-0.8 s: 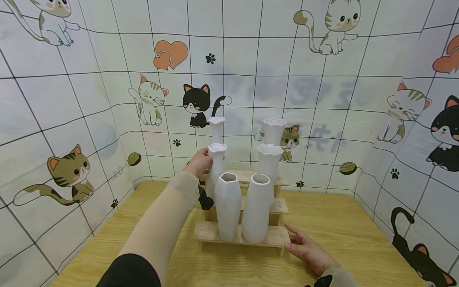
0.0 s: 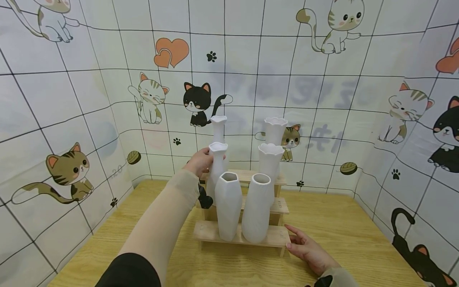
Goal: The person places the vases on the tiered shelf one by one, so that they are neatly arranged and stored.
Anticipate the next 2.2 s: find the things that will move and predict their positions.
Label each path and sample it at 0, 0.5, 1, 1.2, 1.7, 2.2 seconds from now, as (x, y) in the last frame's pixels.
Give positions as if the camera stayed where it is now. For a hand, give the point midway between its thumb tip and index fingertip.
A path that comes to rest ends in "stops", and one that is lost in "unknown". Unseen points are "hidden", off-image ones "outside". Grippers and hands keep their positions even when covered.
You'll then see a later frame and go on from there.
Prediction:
left hand: (224, 153) (223, 152) (219, 152) (218, 153) (216, 155) (214, 159)

